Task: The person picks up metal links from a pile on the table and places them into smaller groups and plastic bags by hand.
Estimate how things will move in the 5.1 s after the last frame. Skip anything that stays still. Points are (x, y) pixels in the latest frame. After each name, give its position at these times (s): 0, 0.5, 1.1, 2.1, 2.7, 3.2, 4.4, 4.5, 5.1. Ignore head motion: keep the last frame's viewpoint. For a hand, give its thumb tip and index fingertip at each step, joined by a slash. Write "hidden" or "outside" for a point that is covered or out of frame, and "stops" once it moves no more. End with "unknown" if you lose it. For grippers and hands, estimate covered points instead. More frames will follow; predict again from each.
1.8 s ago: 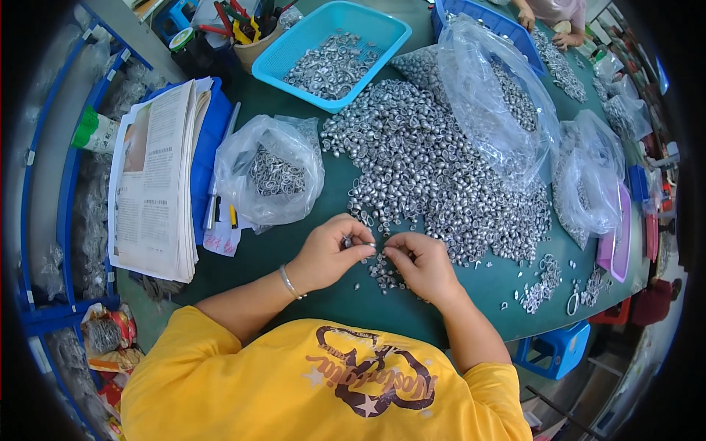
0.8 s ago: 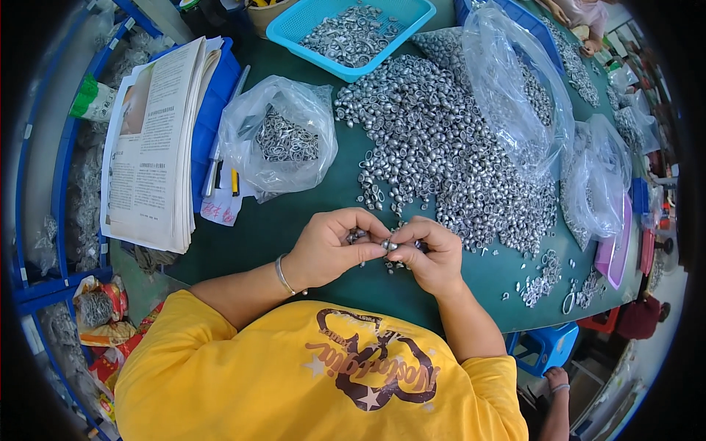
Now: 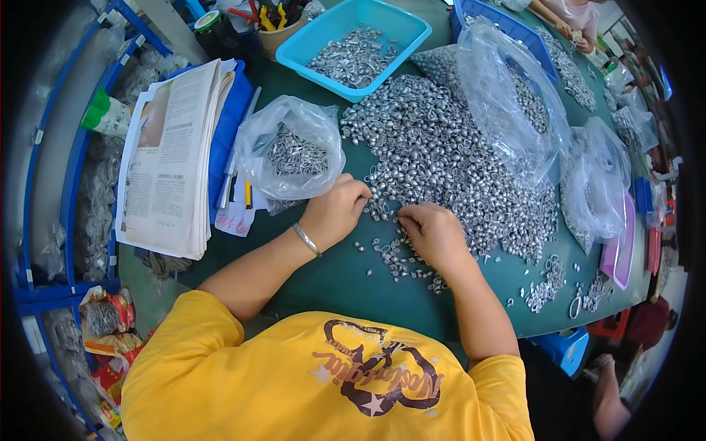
handful of small silver metal links: hidden hidden hidden hidden (362, 255) (343, 241) hidden hidden hidden
left hand: (364, 198)/(366, 192) (356, 196)/(359, 187) (359, 194)/(364, 181) (349, 190)/(346, 183) (373, 233)/(382, 237) (345, 221)/(359, 225) (364, 220)/(368, 212) (368, 221)/(372, 214) (383, 229)/(383, 224)
right hand: (405, 218)/(403, 213) (383, 200)/(392, 204) (420, 229)/(413, 227) (392, 207)/(395, 207) (397, 248)/(394, 239) (417, 248)/(412, 249) (420, 226)/(416, 223) (422, 225)/(418, 222) (415, 230)/(417, 227)

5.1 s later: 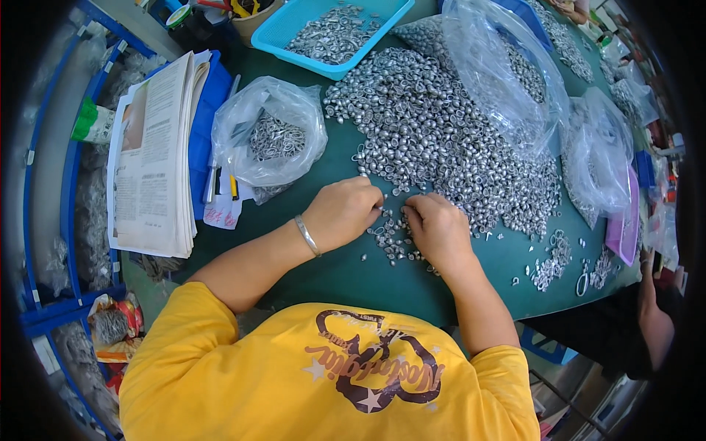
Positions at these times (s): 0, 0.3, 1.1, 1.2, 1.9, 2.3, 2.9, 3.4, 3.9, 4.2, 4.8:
handful of small silver metal links: hidden hidden (341, 207) (344, 210) (316, 213) (320, 213) (325, 213) (329, 213) (341, 256) (359, 248) (341, 253)
handful of small silver metal links: hidden hidden hidden hidden (436, 231) (429, 225) (419, 218) (411, 212) (428, 228) (439, 239) hidden
left hand: (375, 211)/(376, 205) (375, 207)/(374, 203) (367, 216)/(368, 211) (369, 219)/(371, 214) (308, 197)/(316, 201) (351, 200)/(350, 188) (345, 207)/(345, 194) (354, 222)/(354, 208) (364, 230)/(376, 226) (362, 228)/(379, 226) (353, 221)/(365, 230)
right hand: (410, 210)/(412, 206) (404, 212)/(402, 206) (405, 197)/(405, 195) (397, 195)/(402, 195) (447, 211)/(433, 219) (368, 189)/(368, 183) (370, 187)/(372, 182) (381, 211)/(383, 199) (402, 223)/(390, 227) (447, 217)/(431, 216) (436, 271)/(436, 258)

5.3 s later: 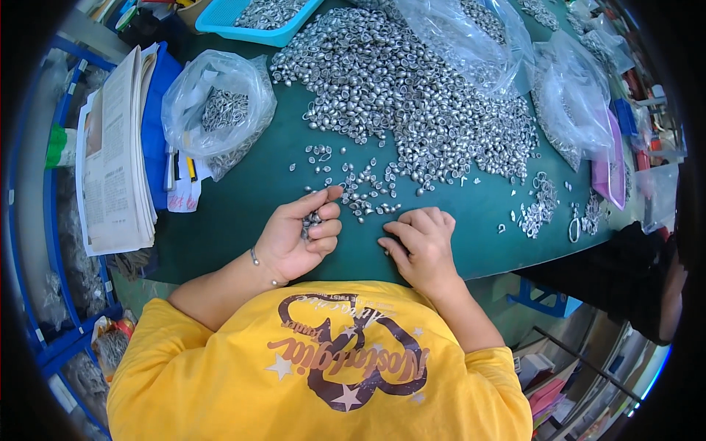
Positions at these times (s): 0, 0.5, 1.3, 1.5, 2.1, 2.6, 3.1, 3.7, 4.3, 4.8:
right hand: (392, 236)/(394, 228) (394, 256)/(398, 249) (427, 222)/(430, 218) (431, 228)/(434, 221) (416, 230)/(421, 225) (432, 236)/(426, 228) (419, 239)/(418, 231) (422, 202)/(424, 194) (413, 182)/(418, 178) (421, 193)/(414, 184)

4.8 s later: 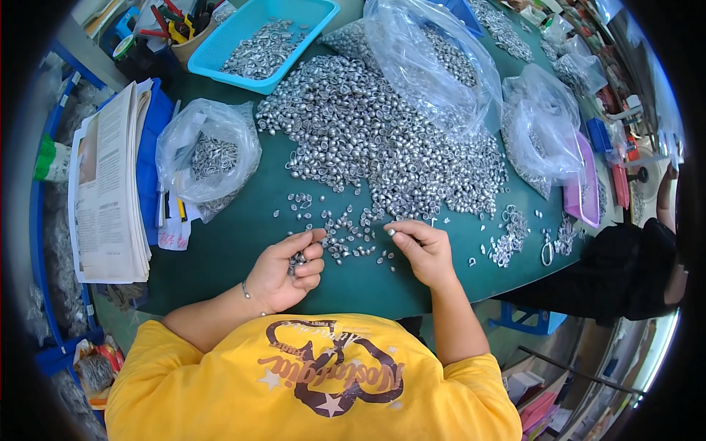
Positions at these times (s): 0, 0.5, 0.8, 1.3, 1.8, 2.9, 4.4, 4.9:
handful of small silver metal links: (297, 261) (297, 262) (295, 263) (298, 254) (294, 241) (295, 246) hidden (291, 245)
handful of small silver metal links: hidden (402, 224) (400, 220) (397, 215) (395, 210) hidden (399, 224) hidden
left hand: (307, 233)/(320, 235) (306, 234)/(320, 235) (304, 235)/(318, 235) (306, 223)/(321, 223) (299, 212)/(313, 210) (302, 217)/(316, 213) unknown
right hand: (395, 235)/(388, 227) (410, 218)/(405, 220) (391, 214)/(396, 209) (416, 224)/(416, 216) (388, 206)/(394, 201) (397, 195)/(397, 193) (389, 218)/(391, 212) (396, 232)/(390, 231)

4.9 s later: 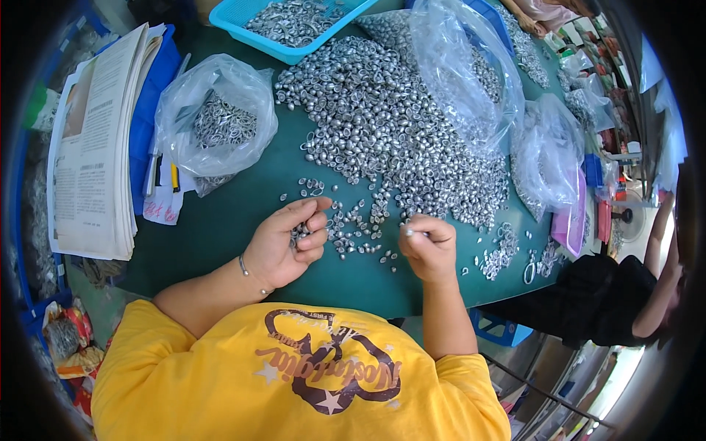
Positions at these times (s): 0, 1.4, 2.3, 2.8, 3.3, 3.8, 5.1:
handful of small silver metal links: (299, 234) (288, 216) (289, 217) (289, 216) (288, 217) (288, 217) hidden
handful of small silver metal links: hidden (374, 252) hidden hidden (393, 258) hidden (489, 101)
left hand: (310, 202)/(328, 203) (294, 182)/(312, 179) (295, 184)/(313, 181) (295, 183)/(313, 180) (295, 183)/(313, 180) (295, 183)/(313, 180) (356, 200)/(367, 196)
right hand: (410, 235)/(404, 233) (349, 252)/(346, 244) (362, 254)/(362, 248) (353, 258)/(353, 249) (379, 239)/(370, 246) (331, 266)/(335, 258) (491, 95)/(486, 94)

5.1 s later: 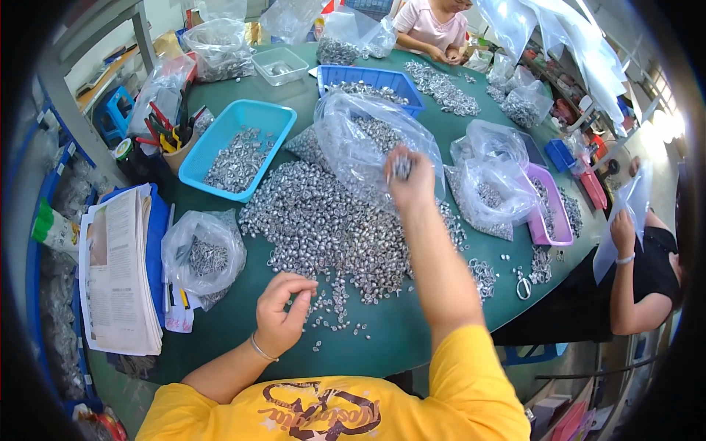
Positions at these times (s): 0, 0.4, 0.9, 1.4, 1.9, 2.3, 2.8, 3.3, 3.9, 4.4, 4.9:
empty translucent plastic bag: hidden hidden hidden hidden hidden hidden hidden (563, 22) (563, 22) outside outside
left hand: (302, 291)/(308, 287) (309, 327)/(306, 292) (305, 298)/(309, 290) (333, 307)/(333, 299) (321, 302)/(322, 298) (304, 304)/(304, 301) (285, 325)/(282, 313) (307, 317)/(307, 306) (303, 310)/(302, 302) (306, 311)/(304, 304) (308, 312)/(308, 306)
right hand: (401, 162)/(396, 163) (341, 314)/(331, 291) (354, 288)/(343, 277) (351, 306)/(351, 294) (329, 303)/(324, 297) (351, 282)/(345, 277) (389, 203)/(386, 186) (329, 320)/(322, 304) (551, 8)/outside outside outside

